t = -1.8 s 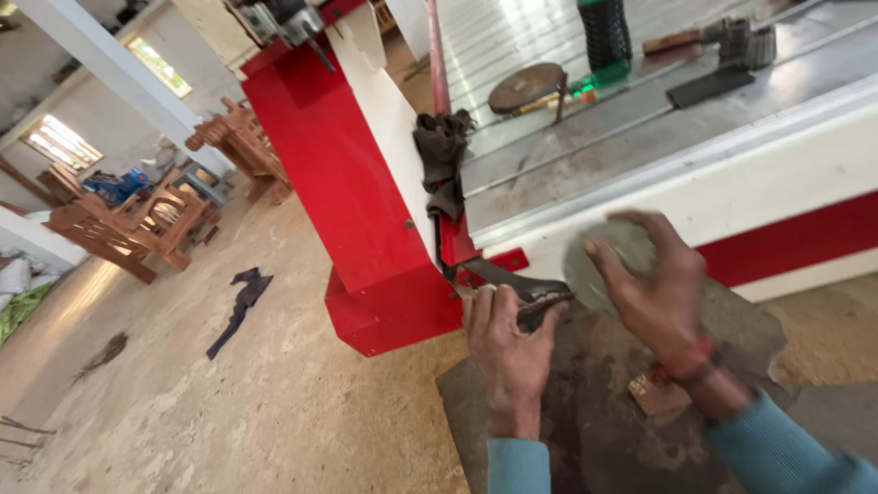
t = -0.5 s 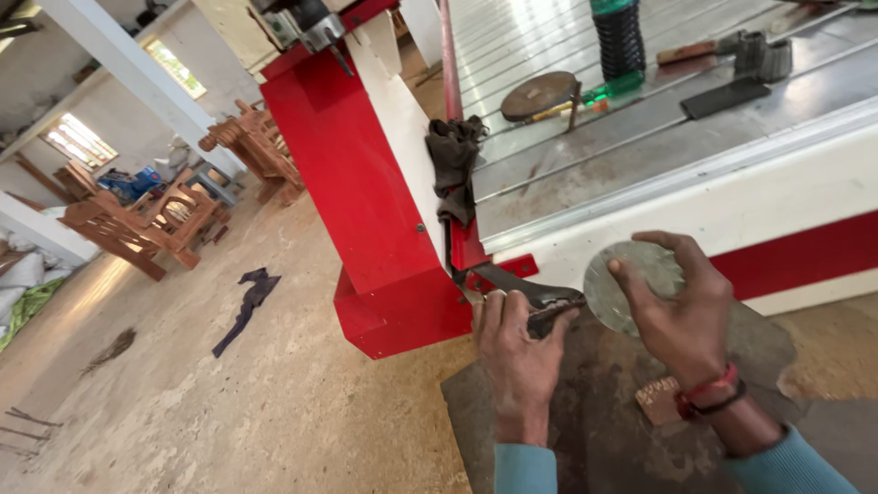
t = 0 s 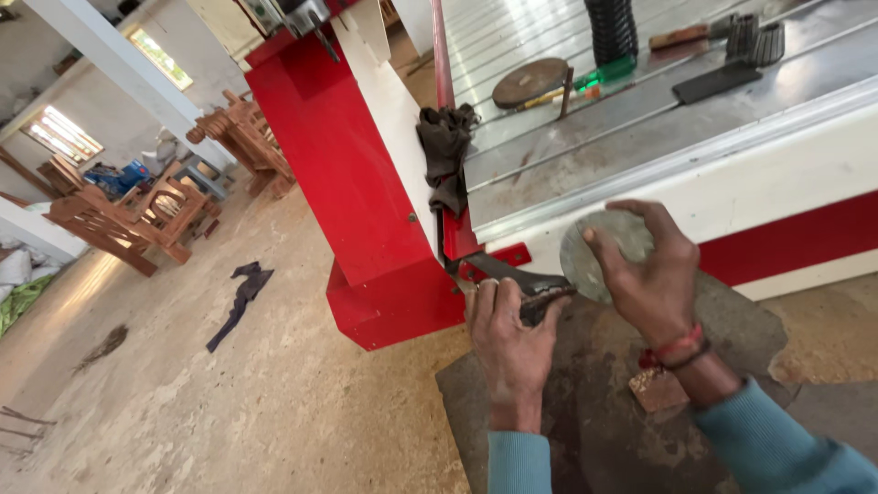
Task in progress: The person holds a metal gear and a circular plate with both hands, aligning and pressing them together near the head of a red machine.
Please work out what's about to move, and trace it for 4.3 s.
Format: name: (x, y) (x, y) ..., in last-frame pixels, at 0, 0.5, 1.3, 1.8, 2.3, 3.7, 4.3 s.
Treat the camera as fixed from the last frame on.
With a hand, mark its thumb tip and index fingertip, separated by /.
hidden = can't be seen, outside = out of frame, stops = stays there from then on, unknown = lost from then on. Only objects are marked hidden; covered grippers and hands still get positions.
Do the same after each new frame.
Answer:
shiny circular metal plate: (609, 257) (682, 236) (661, 263) (632, 275) (630, 277) (618, 248) (633, 270)
left hand: (569, 303)/(521, 305) (570, 302)/(522, 301) (563, 299)/(527, 288) (562, 298)/(521, 271) (558, 302)/(526, 287) (563, 295)/(519, 283) (563, 315)/(515, 305)
right hand: (591, 231)/(615, 204) (668, 209)/(696, 190) (635, 245)/(655, 207) (603, 261)/(626, 225) (596, 250)/(627, 220) (597, 229)/(623, 203) (612, 251)/(616, 225)

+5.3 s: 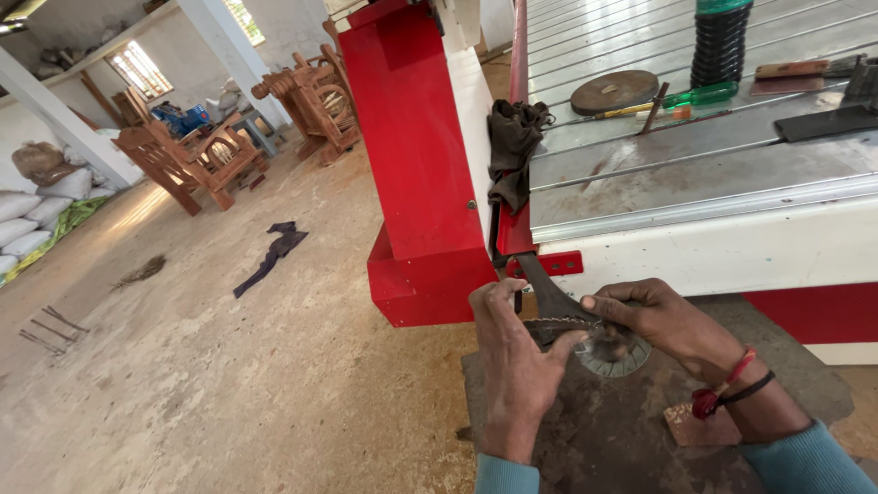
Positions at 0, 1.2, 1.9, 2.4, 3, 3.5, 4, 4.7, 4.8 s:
shiny circular metal plate: (612, 343) (637, 310) (676, 303) (629, 331) (620, 332) (703, 313) (681, 317) (634, 322) (642, 319)
left hand: (587, 336)/(519, 280) (580, 338)/(568, 278) (584, 333)/(555, 302) (582, 340)/(544, 315) (588, 339)/(561, 298) (588, 333)/(558, 300) (589, 333)/(556, 297) (592, 336)/(552, 305) (590, 336)/(554, 306)
right hand: (587, 302)/(593, 331) (613, 299)/(634, 256) (652, 285)/(661, 255) (580, 303)/(589, 309) (577, 303)/(585, 307) (682, 292)/(692, 266) (655, 296)/(668, 265) (601, 308)/(610, 290) (611, 301)/(621, 279)

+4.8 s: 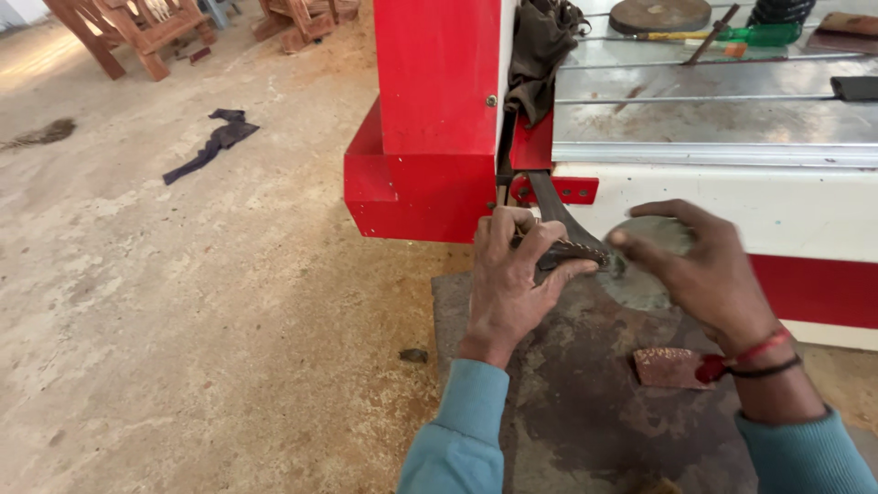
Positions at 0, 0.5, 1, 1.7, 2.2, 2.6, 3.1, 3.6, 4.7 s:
dark toothed metal gear: (567, 255) (567, 255) (560, 256) (560, 261) (556, 259) (553, 267) (551, 267) (562, 263) (554, 264)
shiny circular metal plate: (650, 263) (681, 265) (673, 265) (719, 268) (702, 276) (690, 279) (659, 283) (662, 286) (692, 289)
left hand: (594, 273)/(564, 236) (592, 272)/(563, 234) (585, 269)/(558, 244) (570, 281)/(550, 261) (562, 289)/(547, 256) (547, 282)/(543, 259) (570, 285)/(548, 261) (588, 283)/(551, 265) (579, 251)/(534, 246)
right hand: (624, 240)/(635, 220) (662, 235)/(681, 205) (656, 239)/(681, 215) (702, 238)/(736, 209) (685, 249)/(716, 218) (670, 254)/(706, 220) (637, 257)/(677, 230) (645, 261)/(685, 241) (678, 261)/(702, 233)

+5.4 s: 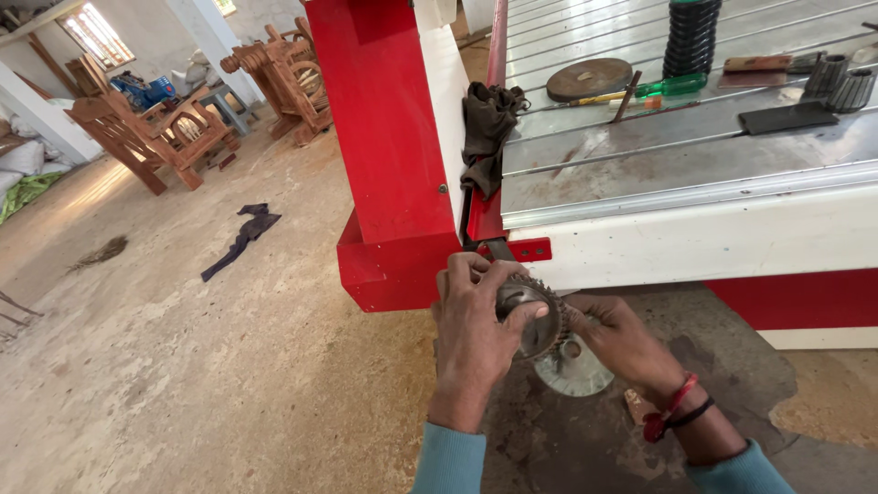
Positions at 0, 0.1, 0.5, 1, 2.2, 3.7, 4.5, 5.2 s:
dark toothed metal gear: (528, 317) (526, 313) (526, 297) (531, 300) stops
shiny circular metal plate: (575, 358) (571, 351) (650, 296) (641, 305) (623, 298) (618, 283) stops
left hand: (544, 314)/(520, 274) (546, 313)/(519, 269) (565, 315)/(522, 280) (569, 311)/(524, 283) (565, 313)/(530, 295) stops
right hand: (559, 311)/(544, 323) (562, 309)/(545, 314) (634, 275)/(639, 251) (623, 280)/(633, 255) (605, 273)/(621, 248) (609, 263)/(622, 244) stops

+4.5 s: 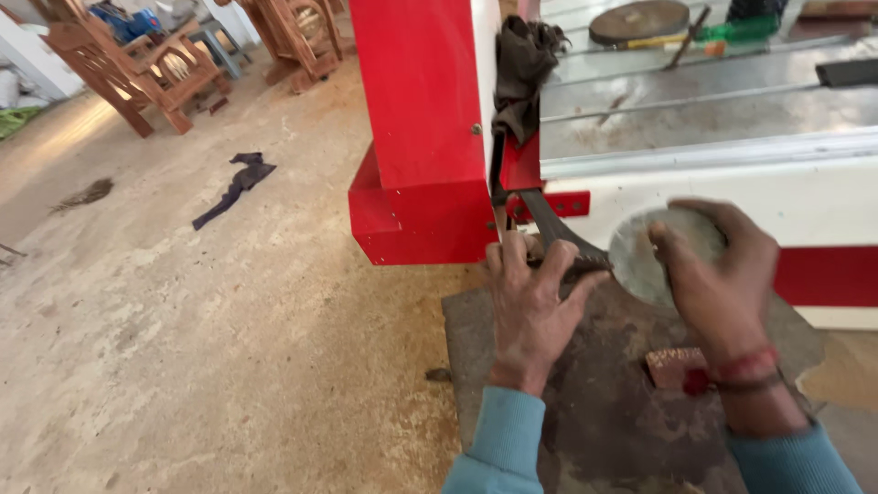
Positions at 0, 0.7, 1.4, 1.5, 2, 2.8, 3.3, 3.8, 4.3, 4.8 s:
right hand: (658, 232)/(675, 212) (661, 232)/(675, 210) (658, 234)/(674, 212) (657, 231)/(673, 214) (662, 237)/(677, 215) (666, 228)/(684, 201) (658, 217)/(678, 193) stops

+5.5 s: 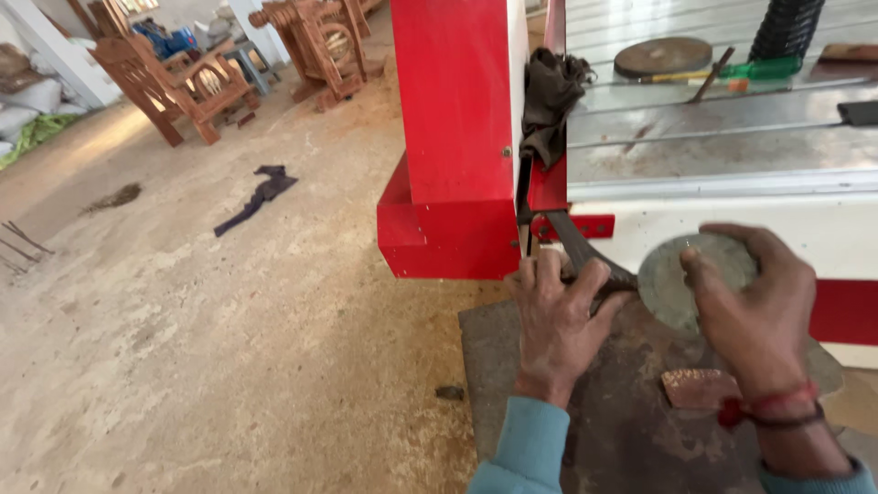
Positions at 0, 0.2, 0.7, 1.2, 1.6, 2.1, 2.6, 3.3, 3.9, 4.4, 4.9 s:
shiny circular metal plate: (698, 281) (691, 272) (688, 260) (696, 287) (685, 267) (700, 289) (687, 264) (698, 284) (694, 281) (687, 272) (696, 287)

